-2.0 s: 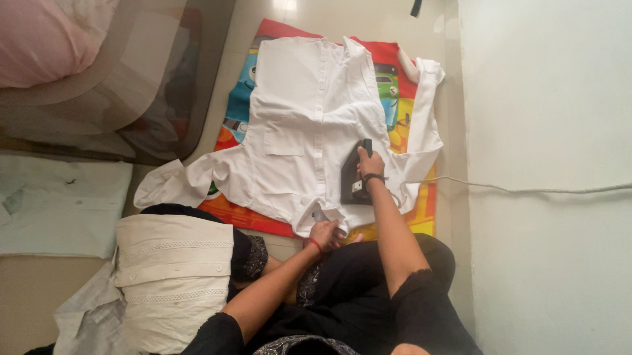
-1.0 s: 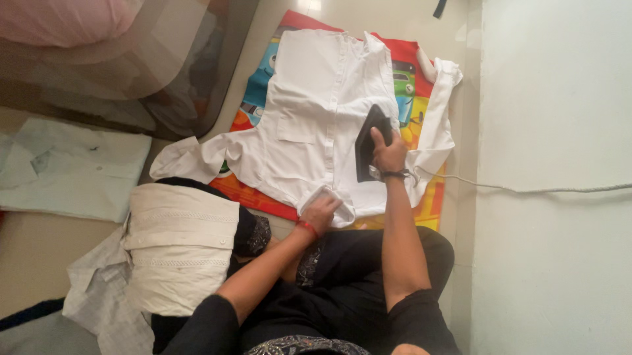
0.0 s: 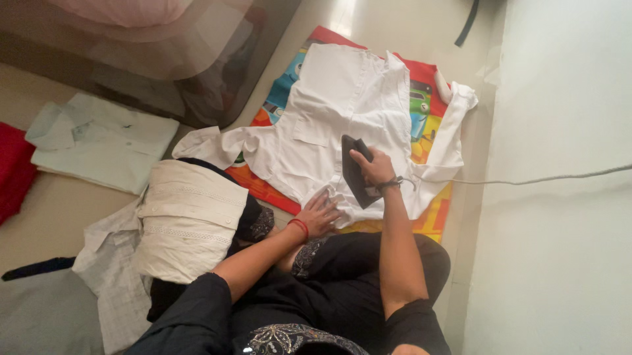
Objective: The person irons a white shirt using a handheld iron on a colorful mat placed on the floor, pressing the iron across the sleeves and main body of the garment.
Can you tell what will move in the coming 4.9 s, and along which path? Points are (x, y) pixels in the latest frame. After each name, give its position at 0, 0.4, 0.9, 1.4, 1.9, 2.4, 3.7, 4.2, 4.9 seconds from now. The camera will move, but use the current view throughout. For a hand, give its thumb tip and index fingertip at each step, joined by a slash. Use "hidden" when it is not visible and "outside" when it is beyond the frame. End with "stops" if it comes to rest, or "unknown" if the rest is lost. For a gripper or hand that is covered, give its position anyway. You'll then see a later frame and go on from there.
black corded iron: (359, 171) (341, 189) (339, 192) (357, 173) (349, 184) (347, 191) (341, 195) (328, 196) (331, 187)
white long-sleeved shirt: (347, 135) (344, 136) (340, 135) (339, 130) (346, 131) (345, 131) (332, 138) (332, 138) (339, 131)
left hand: (335, 229)/(344, 210) (313, 232)/(330, 221) (314, 218)/(314, 217) (312, 206)/(321, 202) (315, 202)/(326, 196) (312, 205)/(320, 195) (331, 229)/(327, 217) (320, 247)/(307, 242) (306, 226)/(302, 214)
right hand: (353, 152)/(360, 156) (330, 177)/(336, 177) (329, 183)/(336, 180) (349, 160)/(355, 160) (341, 170)/(346, 173) (336, 172)/(342, 178) (331, 185)/(333, 179) (312, 201)/(327, 191) (312, 191)/(333, 186)

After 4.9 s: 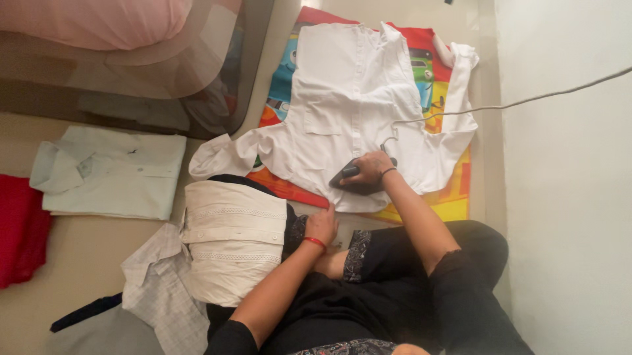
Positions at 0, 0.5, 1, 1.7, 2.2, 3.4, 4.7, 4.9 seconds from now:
black corded iron: (359, 177) (352, 161) (347, 173) (343, 176) (343, 181) (351, 165) (406, 162) (400, 165)
left hand: (338, 220)/(331, 209) (334, 226)/(333, 207) (336, 229)/(332, 208) (353, 239)/(344, 240) (351, 240)/(344, 242) (349, 237)/(346, 237) (378, 212)/(371, 211) (378, 213)/(372, 213)
right hand: (342, 185)/(359, 175) (344, 180)/(356, 165) (341, 198)/(347, 180) (339, 203)/(343, 184) (340, 205)/(345, 186) (337, 174)/(353, 172) (400, 143)/(413, 152) (396, 147)/(407, 158)

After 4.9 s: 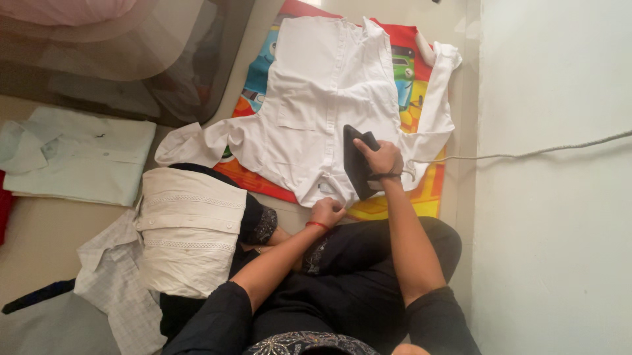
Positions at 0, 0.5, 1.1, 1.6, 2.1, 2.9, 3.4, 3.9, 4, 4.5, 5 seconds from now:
black corded iron: (361, 161) (348, 174) (349, 180) (348, 176) (350, 174) (347, 166) (353, 174) (357, 167) (356, 170) (358, 166) (378, 171)
left hand: (345, 209)/(340, 208) (343, 211)/(341, 208) (348, 208)/(343, 206) (342, 216)/(339, 218) (320, 197)/(318, 197) (303, 190)/(308, 190) (311, 184)/(318, 172) (315, 188)/(319, 185) (314, 188)/(320, 185) (315, 188)/(321, 184) (261, 168)/(245, 163)
right hand: (356, 141)/(370, 154) (338, 153)/(356, 160) (335, 160)/(349, 166) (338, 151)/(353, 157) (341, 152)/(354, 159) (341, 142)/(355, 146) (347, 145)/(358, 159) (338, 158)/(353, 161) (336, 166)/(351, 167) (339, 170)/(358, 170) (363, 182)/(383, 179)

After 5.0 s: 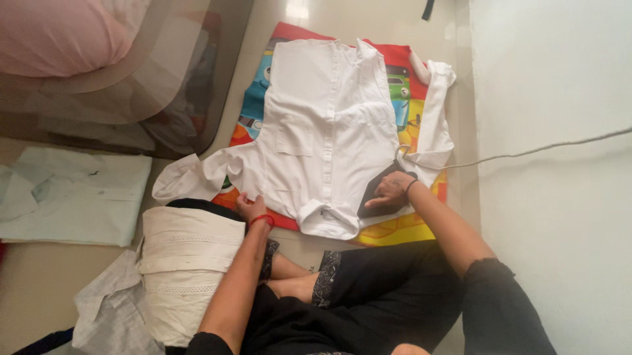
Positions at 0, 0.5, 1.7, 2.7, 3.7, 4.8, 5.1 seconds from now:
black corded iron: (384, 193) (382, 203) (386, 179) (376, 154) (380, 146) (383, 144) (384, 142)
left hand: (264, 193)/(247, 189) (255, 199)/(239, 196) (318, 143)/(316, 129) (301, 39)/(297, 35) (377, 53)/(377, 55) (388, 64)/(384, 55) (394, 62)/(392, 60)
right hand: (370, 206)/(390, 201) (360, 212)/(380, 214) (385, 150)/(391, 161) (377, 134)/(385, 145) (375, 123)/(380, 139) (377, 119)/(384, 134) (378, 117)/(384, 132)

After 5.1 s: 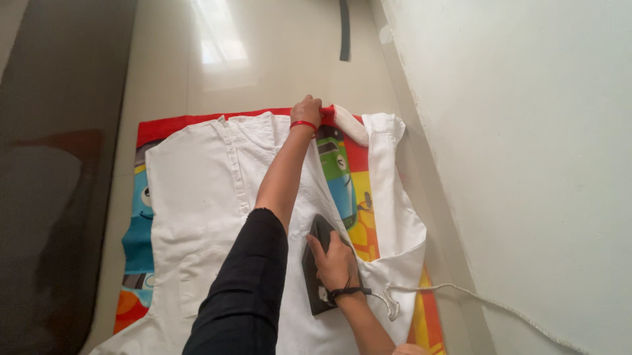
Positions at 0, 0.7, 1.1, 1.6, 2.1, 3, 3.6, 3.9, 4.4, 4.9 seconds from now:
black corded iron: (327, 266) (314, 215) (315, 192) (315, 155) (326, 189) (325, 213) (312, 194) (317, 266) (303, 251) (286, 175)
white long-sleeved shirt: (255, 262) (253, 268) (246, 253) (252, 254) (264, 254) stops
left hand: (322, 114)/(319, 113) (281, 127)/(282, 128) (310, 126)/(308, 120) (265, 135)/(267, 130) (260, 168)/(256, 146) (232, 284)/(217, 258) (232, 280)/(217, 255) stops
right hand: (308, 236)/(325, 242) (300, 184)/(313, 192) (302, 158)/(313, 170) (302, 121)/(312, 133) (314, 160)/(323, 160) (316, 177)/(326, 190) (300, 162)/(311, 175) (303, 234)/(314, 248) (291, 216)/(300, 231) (275, 141)/(283, 154)

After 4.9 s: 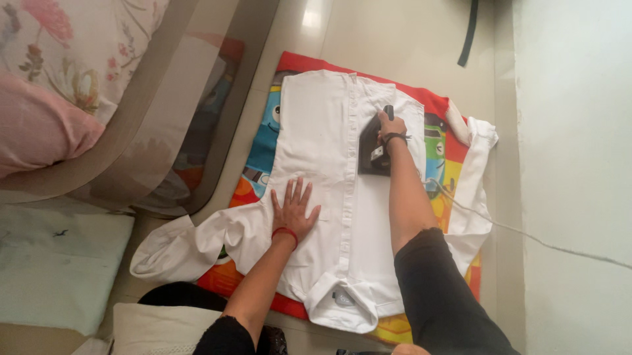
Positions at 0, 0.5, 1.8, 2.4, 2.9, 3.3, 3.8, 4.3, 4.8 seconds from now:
black corded iron: (378, 143) (374, 205) (373, 193) (405, 242) (378, 243) (401, 249) (413, 262) (406, 207) (411, 132)
left hand: (318, 208)/(309, 183) (313, 210)/(302, 185) (307, 213)/(297, 187) (331, 239)/(323, 215) (330, 239)/(325, 216) (330, 240)/(325, 217) (330, 235)/(328, 212) (350, 219)/(349, 197) (349, 218)/(347, 196)
right hand: (382, 112)/(382, 125) (371, 175)/(374, 189) (366, 164)/(371, 177) (411, 209)/(414, 220) (376, 215)/(382, 223) (404, 217)/(417, 224) (422, 233)/(434, 233) (409, 176)/(420, 182) (414, 101)/(414, 115)

